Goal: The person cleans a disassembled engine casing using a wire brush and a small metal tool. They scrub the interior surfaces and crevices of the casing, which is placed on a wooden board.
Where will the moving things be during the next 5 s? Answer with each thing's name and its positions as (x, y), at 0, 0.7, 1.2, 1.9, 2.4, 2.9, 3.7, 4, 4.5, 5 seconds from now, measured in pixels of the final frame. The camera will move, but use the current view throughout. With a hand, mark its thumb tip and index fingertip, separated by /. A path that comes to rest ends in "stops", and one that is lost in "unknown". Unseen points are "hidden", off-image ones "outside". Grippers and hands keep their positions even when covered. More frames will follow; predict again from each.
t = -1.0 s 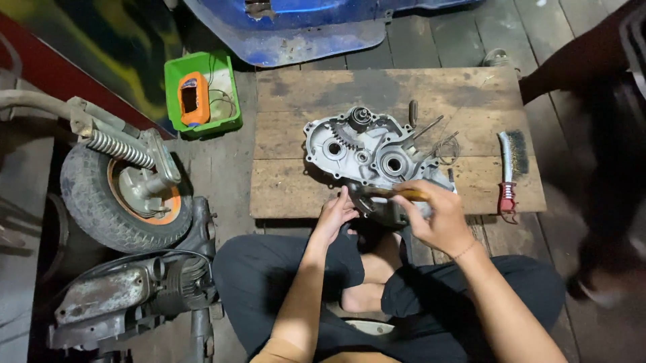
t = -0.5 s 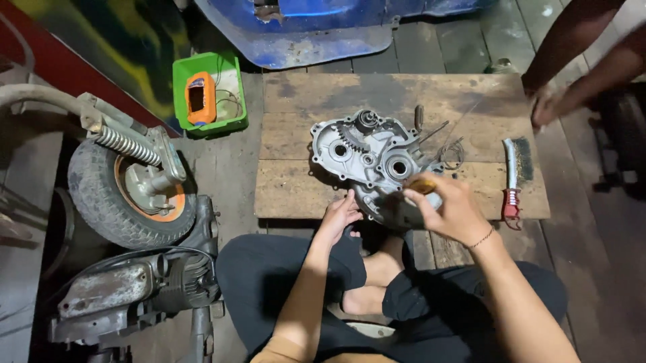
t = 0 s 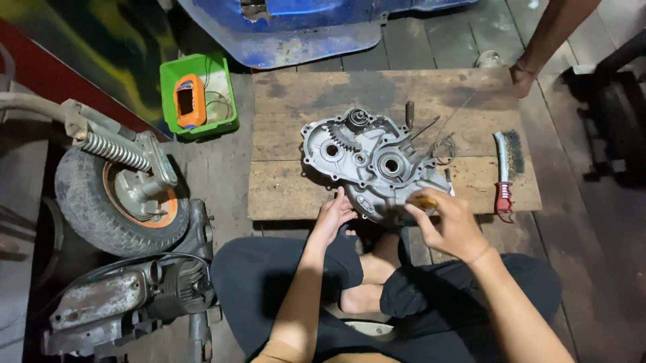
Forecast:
yellow-handled cleaning brush: (418, 203) (405, 214) (380, 219) (379, 221) (388, 225) (408, 232) (377, 208) (373, 209) (370, 210) (366, 199)
left hand: (344, 185)/(356, 198) (345, 184)/(356, 198) (325, 182)/(360, 195) (316, 185)/(358, 199) (315, 185)/(358, 198) (342, 185)/(361, 192) (348, 191)/(358, 197) (346, 190)/(359, 194) (313, 182)/(358, 196) (311, 183)/(359, 198)
right hand: (405, 207)/(406, 202) (405, 217)/(401, 215) (381, 220)/(373, 217) (379, 224)/(373, 218) (386, 227)/(382, 223) (409, 239)/(407, 232) (378, 217)/(371, 206) (370, 214)/(368, 209) (365, 209)/(363, 205) (361, 201)/(359, 195)

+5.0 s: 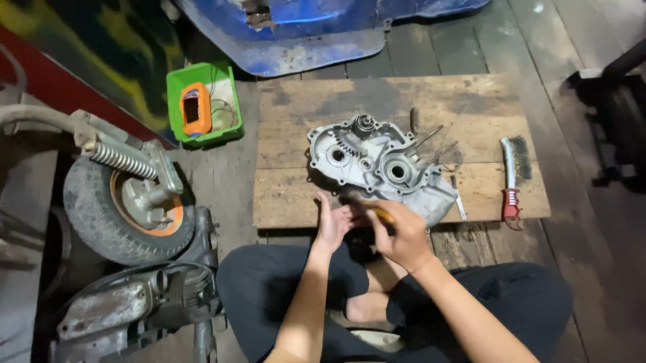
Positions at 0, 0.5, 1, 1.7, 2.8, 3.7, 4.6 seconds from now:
yellow-handled cleaning brush: (371, 209) (372, 209) (369, 215) (358, 216) (356, 212) (422, 218) (411, 211)
right hand: (367, 211)/(365, 204) (368, 211)/(365, 206) (365, 218)/(363, 216) (357, 221)/(357, 215) (355, 217)/(351, 212) (420, 217)/(419, 215) (409, 213)/(409, 206)

